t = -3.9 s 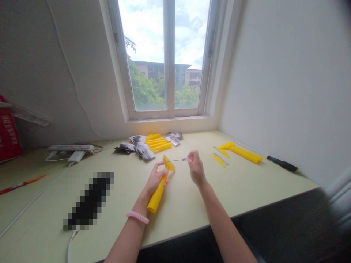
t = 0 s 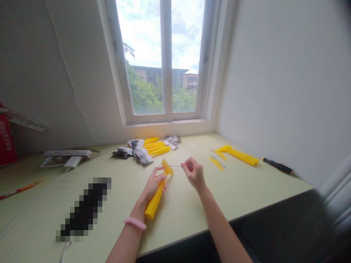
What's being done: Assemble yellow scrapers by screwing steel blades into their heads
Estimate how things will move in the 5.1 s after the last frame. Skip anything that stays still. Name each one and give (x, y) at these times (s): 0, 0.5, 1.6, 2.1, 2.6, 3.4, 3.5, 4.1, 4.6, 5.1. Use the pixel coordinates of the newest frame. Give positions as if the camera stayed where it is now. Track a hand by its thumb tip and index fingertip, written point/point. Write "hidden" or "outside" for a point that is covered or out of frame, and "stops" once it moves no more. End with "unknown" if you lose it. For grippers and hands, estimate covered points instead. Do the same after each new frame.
yellow scraper: (157, 194) (158, 194) (157, 188) (160, 187) (160, 188) (155, 179) (157, 178) (170, 179) (189, 191) (194, 201)
small thin screwdriver: (181, 167) (181, 166) (194, 149) hidden hidden (195, 163) (192, 164) (191, 168) (196, 166) (188, 170)
black and white packaging card: (171, 143) (171, 143) (171, 143) (171, 143) (168, 144) (181, 183) (177, 185) (173, 182) (177, 172) (175, 183)
left hand: (168, 175)/(164, 169) (168, 175)/(164, 168) (162, 170)/(157, 164) (163, 170)/(159, 165) (162, 170)/(158, 166) (149, 168)/(144, 164) (152, 169)/(145, 164) (168, 172)/(168, 162) (165, 167)/(174, 166) (173, 178)/(174, 174)
right hand: (183, 163)/(185, 167) (183, 164)/(185, 168) (187, 149)/(187, 149) (174, 144)/(173, 145) (171, 143)/(172, 143) (194, 170)/(193, 173) (191, 174)/(190, 177) (186, 178)/(185, 178) (191, 173)/(190, 174) (187, 177)/(183, 178)

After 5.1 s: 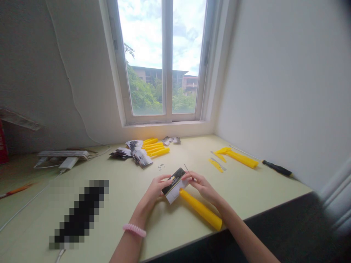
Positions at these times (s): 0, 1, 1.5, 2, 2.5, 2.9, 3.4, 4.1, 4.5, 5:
yellow scraper: (195, 205) (188, 183) (187, 177) (154, 153) (157, 158) (155, 154) stops
small thin screwdriver: (188, 172) hidden hidden (216, 170) (219, 164) (220, 161) hidden hidden (187, 169) (201, 171)
black and white packaging card: (175, 186) (169, 180) (166, 176) (142, 166) (143, 163) (142, 159) stops
yellow scraper: (239, 158) (239, 158) (239, 158) (239, 158) (239, 158) (239, 158) (235, 156) (186, 171) (161, 196) (161, 197)
left hand: (173, 181)/(174, 176) (165, 181)/(170, 174) (167, 176)/(165, 175) (139, 165)/(139, 162) (148, 164)/(144, 163) (145, 159)/(142, 158) (145, 161)/(142, 159) (161, 162)/(168, 162) (155, 170)/(159, 171) (158, 171)/(160, 172)
right hand: (188, 180)/(183, 180) (198, 190)/(195, 181) (198, 183)/(197, 177) (214, 168)/(212, 168) (213, 169)/(211, 169) (223, 163)/(218, 163) (241, 161)/(244, 159) (192, 180)/(194, 177) (189, 173)/(188, 176) (202, 164)/(200, 164)

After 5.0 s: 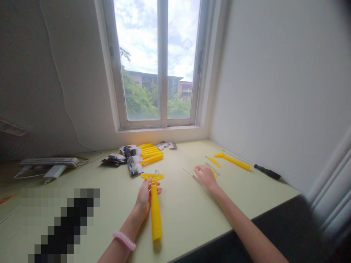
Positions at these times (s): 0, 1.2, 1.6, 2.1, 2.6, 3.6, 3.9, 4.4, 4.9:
steel scraper blade: (213, 170) (212, 166) (211, 160) (186, 169) (172, 174) (174, 168) (178, 166) stops
left hand: (153, 178)/(155, 179) (158, 180)/(159, 180) (159, 181)/(159, 181) (159, 181)/(160, 181) (160, 182)/(162, 181) (162, 183)/(164, 183) stops
right hand: (197, 170)/(195, 169) (218, 173)/(218, 172) (218, 165)/(217, 165) (184, 161)/(183, 164) (170, 165)/(168, 173) (173, 164)/(172, 169) (170, 174)/(171, 171) stops

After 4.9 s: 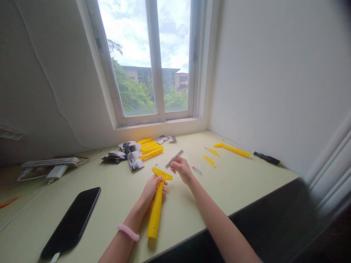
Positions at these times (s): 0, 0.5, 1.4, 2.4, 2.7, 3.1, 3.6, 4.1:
yellow scraper: (157, 201) (156, 202) (155, 201) (153, 202) (152, 203) (152, 207) (152, 209) (155, 209)
steel scraper blade: (174, 159) (170, 160) (164, 162) (159, 170) (159, 170) (157, 171) stops
left hand: (162, 176)/(164, 176) (163, 176)/(164, 176) (163, 176)/(164, 173) (159, 174)/(160, 173) (159, 174)/(161, 173) (158, 172)/(159, 175) (156, 171)/(155, 174) (149, 170)/(151, 171)
right hand: (171, 165)/(170, 164) (170, 159)/(169, 161) (169, 167)/(165, 156) (166, 173)/(163, 174) (164, 173)/(162, 176) stops

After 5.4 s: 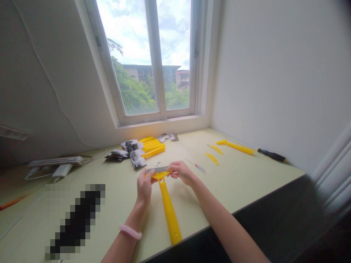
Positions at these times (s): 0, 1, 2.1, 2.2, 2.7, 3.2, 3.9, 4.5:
yellow scraper: (168, 204) (172, 200) (174, 198) (174, 197) (173, 197) (173, 195) (175, 197) (181, 203)
steel scraper blade: (158, 169) (157, 169) (159, 168) (158, 167) (158, 167) (166, 158) (170, 160) (165, 168)
left hand: (155, 169)/(155, 170) (155, 169)/(155, 168) (155, 170)/(158, 170) (154, 170)/(158, 170) (154, 170)/(157, 169) (155, 168)/(158, 169) (157, 169)/(160, 172) (162, 172)/(160, 178)
right hand: (169, 170)/(168, 172) (167, 167)/(167, 170) (168, 165)/(168, 167) (168, 165)/(167, 167) (169, 164)/(166, 165) (175, 157)/(174, 156) (178, 157)/(176, 155) (171, 166)/(169, 164)

